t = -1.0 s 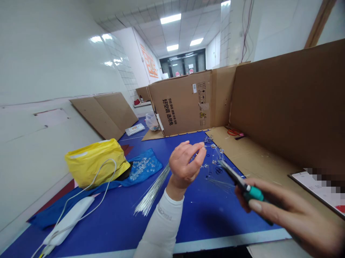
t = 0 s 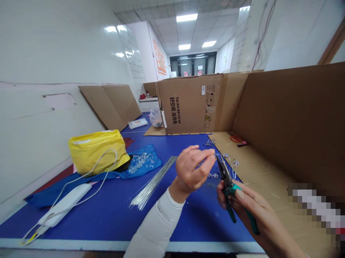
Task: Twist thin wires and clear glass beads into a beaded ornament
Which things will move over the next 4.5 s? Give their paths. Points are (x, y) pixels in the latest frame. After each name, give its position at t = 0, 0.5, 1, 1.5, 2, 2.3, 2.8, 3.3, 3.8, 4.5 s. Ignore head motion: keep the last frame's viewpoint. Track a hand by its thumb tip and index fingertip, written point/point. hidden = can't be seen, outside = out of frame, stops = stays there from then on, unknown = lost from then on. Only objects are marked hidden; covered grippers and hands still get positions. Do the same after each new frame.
green-handled pliers: (231, 189) (226, 188) (226, 189) (226, 188) (225, 189) (224, 188) (228, 185) (231, 185) (256, 172) (243, 183)
beaded wire ornament: (224, 165) (223, 165) (223, 164) (222, 165) (221, 165) (220, 164) (217, 165) (218, 165) (207, 165) (208, 170)
left hand: (210, 162)/(217, 161) (209, 160)/(216, 159) (210, 159)/(216, 158) (209, 159)/(215, 158) (209, 159)/(216, 157) (208, 158)/(215, 156) (208, 158)/(216, 156) (209, 159)/(218, 158) (206, 149)/(205, 150) (205, 148)/(205, 152)
right hand: (233, 189)/(219, 190) (229, 186)/(218, 189) (229, 186)/(218, 189) (228, 185)/(218, 191) (227, 186)/(217, 191) (226, 184)/(215, 189) (227, 184)/(219, 191) (229, 183)/(226, 196) (254, 174)/(248, 172) (233, 157)/(228, 158)

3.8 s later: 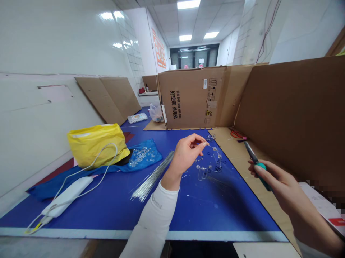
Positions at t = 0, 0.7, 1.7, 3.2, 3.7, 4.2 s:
green-handled pliers: (258, 166) (243, 177) stops
left hand: (207, 143)/(207, 144) (207, 142)/(206, 146) (207, 140)/(205, 142) (202, 134)/(206, 141) (207, 137)/(205, 140) (203, 134)/(204, 141)
right hand: (254, 168)/(248, 166) (234, 152)/(229, 152) (212, 141)/(211, 138) (218, 141)/(217, 138) stops

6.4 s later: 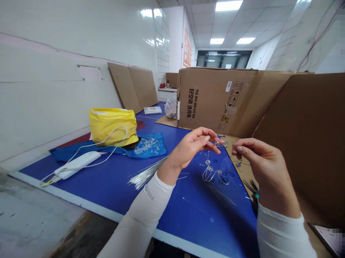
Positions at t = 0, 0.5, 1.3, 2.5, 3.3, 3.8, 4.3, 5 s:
beaded wire ornament: (220, 160) (220, 160) (221, 159) (218, 162) (217, 162) (216, 162) (214, 163) (213, 162)
left hand: (214, 137)/(216, 138) (219, 144)/(217, 138) (223, 147)/(219, 138) (219, 139)/(214, 141) (216, 136)/(215, 142) (213, 135)/(213, 141) (218, 146)/(220, 143) (215, 141)/(218, 145)
right hand: (234, 146)/(234, 146) (235, 147)/(235, 146) (234, 146)/(234, 144) (230, 147)/(230, 146) (229, 147)/(229, 146) (229, 149)/(228, 147) (227, 148)/(226, 144) (227, 145)/(223, 148)

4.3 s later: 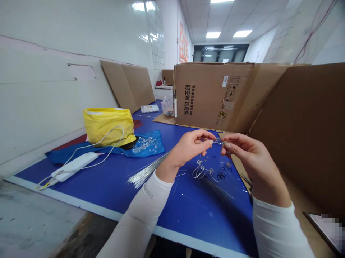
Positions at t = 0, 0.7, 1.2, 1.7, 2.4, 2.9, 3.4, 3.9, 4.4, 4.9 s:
left hand: (214, 143)/(216, 140) (211, 137)/(214, 141) (206, 131)/(210, 136) (209, 134)/(212, 138) (212, 143)/(218, 141) (212, 138)/(210, 144) (209, 134)/(207, 142) (210, 134)/(207, 142) (209, 134)/(208, 142) (208, 130)/(212, 141)

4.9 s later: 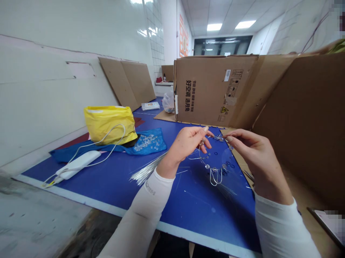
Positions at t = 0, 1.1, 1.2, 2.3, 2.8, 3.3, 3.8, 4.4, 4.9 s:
beaded wire ornament: (215, 157) (213, 157) (213, 157) (214, 156) (214, 157) (214, 158) (211, 156) stops
left hand: (210, 126)/(214, 137) (210, 128)/(212, 138) (210, 128)/(212, 139) (210, 128)/(216, 137) (211, 128)/(215, 138) (212, 130)/(214, 139) (212, 137)/(211, 139) (212, 134)/(209, 136) (211, 134)/(210, 135)
right hand: (225, 137)/(224, 137) (221, 139)/(220, 140) (221, 138)/(220, 140) (223, 137)/(222, 137) (221, 138)/(222, 139) (220, 139)/(220, 139) (223, 140)/(218, 139) (218, 146)/(214, 141) (221, 143)/(216, 140)

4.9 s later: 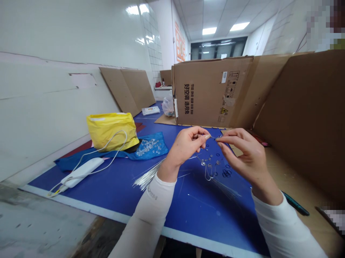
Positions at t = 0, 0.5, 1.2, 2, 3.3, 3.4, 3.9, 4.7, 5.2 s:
beaded wire ornament: (210, 157) (210, 156) (211, 157) (211, 158) (212, 153) (213, 153) (212, 155) (214, 159) (213, 167)
left hand: (211, 136)/(210, 137) (214, 140)/(214, 140) (214, 145)/(214, 142) (216, 147)/(212, 144) (219, 146)/(217, 147) (219, 145)/(216, 147) (225, 145)/(217, 149) (223, 147)/(214, 149) (215, 150)/(210, 150)
right hand: (221, 145)/(216, 142) (222, 142)/(217, 141) (220, 143)/(216, 142) (217, 141)/(214, 138) (217, 141)/(215, 139) (218, 141)/(217, 138) (221, 142)/(216, 141) (217, 142)/(214, 142) (213, 149)/(214, 152)

